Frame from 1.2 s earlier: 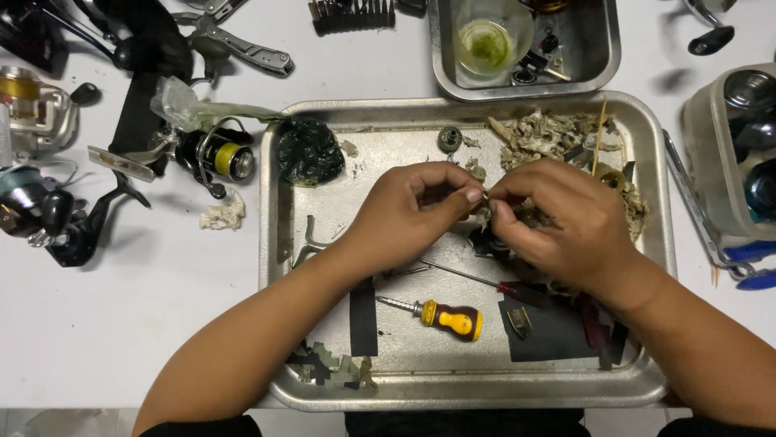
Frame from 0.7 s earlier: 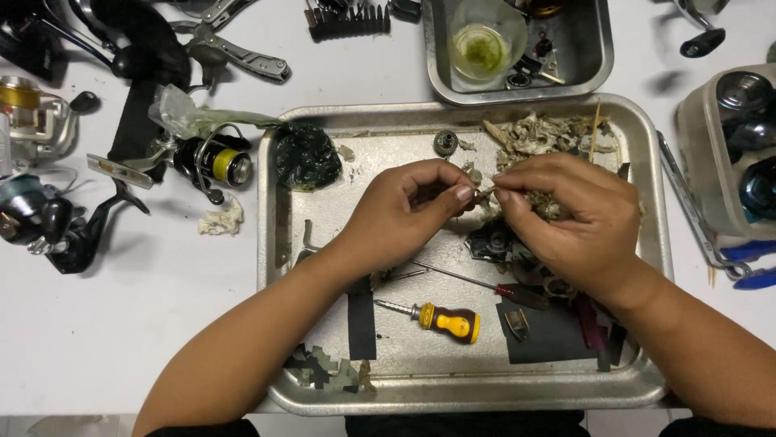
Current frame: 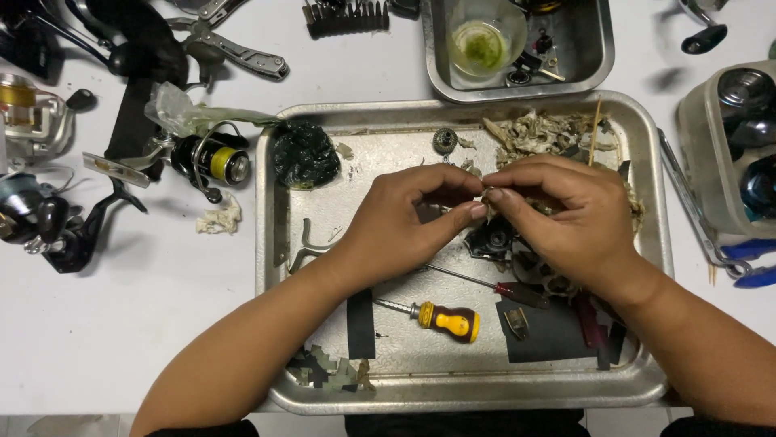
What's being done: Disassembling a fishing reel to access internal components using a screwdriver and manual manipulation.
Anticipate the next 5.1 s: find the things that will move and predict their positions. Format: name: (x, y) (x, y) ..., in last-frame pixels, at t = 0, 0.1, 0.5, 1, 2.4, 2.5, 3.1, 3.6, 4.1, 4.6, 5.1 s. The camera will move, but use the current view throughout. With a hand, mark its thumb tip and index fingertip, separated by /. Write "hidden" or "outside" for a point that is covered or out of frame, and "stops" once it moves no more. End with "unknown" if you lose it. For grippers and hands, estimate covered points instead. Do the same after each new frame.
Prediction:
small metal reel part: (484, 197) (482, 193) (480, 194) (479, 190) (473, 212) (473, 211) (476, 204) (478, 213) (478, 204) (481, 204) (485, 205)
left hand: (483, 213)/(484, 191) (481, 211)/(482, 186) (474, 204)/(478, 187) (471, 195)/(482, 181) (465, 217)/(474, 210) (468, 215)/(474, 207) (474, 209)/(475, 197) (484, 214)/(471, 210) (476, 214)/(478, 201) (482, 227)/(474, 210) (482, 221)/(474, 209)
right hand: (489, 196)/(488, 182) (494, 198)/(494, 174) (490, 199)/(487, 184) (486, 194)/(492, 188) (473, 223)/(486, 217) (474, 221)/(485, 215) (477, 212)/(488, 203) (479, 212)/(493, 211) (482, 207)/(483, 204) (478, 220)/(477, 216) (496, 202)/(486, 219)

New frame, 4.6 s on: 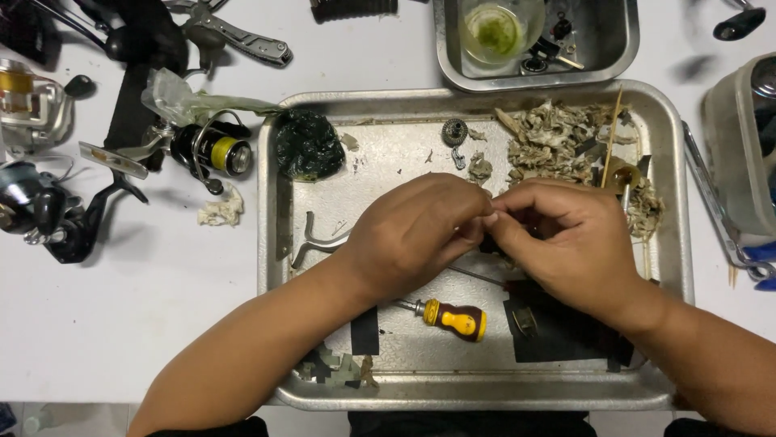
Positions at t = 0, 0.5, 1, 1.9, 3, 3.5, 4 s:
small metal reel part: (491, 203) (495, 203) (492, 199) (486, 191) (483, 192) (482, 181) (483, 193)
left hand: (491, 226)/(484, 209) (492, 221)/(484, 209) (467, 177)/(457, 127) (480, 199)/(480, 155) (479, 208)/(489, 195) (472, 189)/(487, 178) (474, 196)/(485, 186)
right hand: (487, 218)/(486, 214) (507, 200)/(495, 217) (506, 189)/(508, 193) (489, 194)/(500, 190) (484, 203)/(495, 194) (500, 189)/(507, 182) (493, 200)/(494, 189)

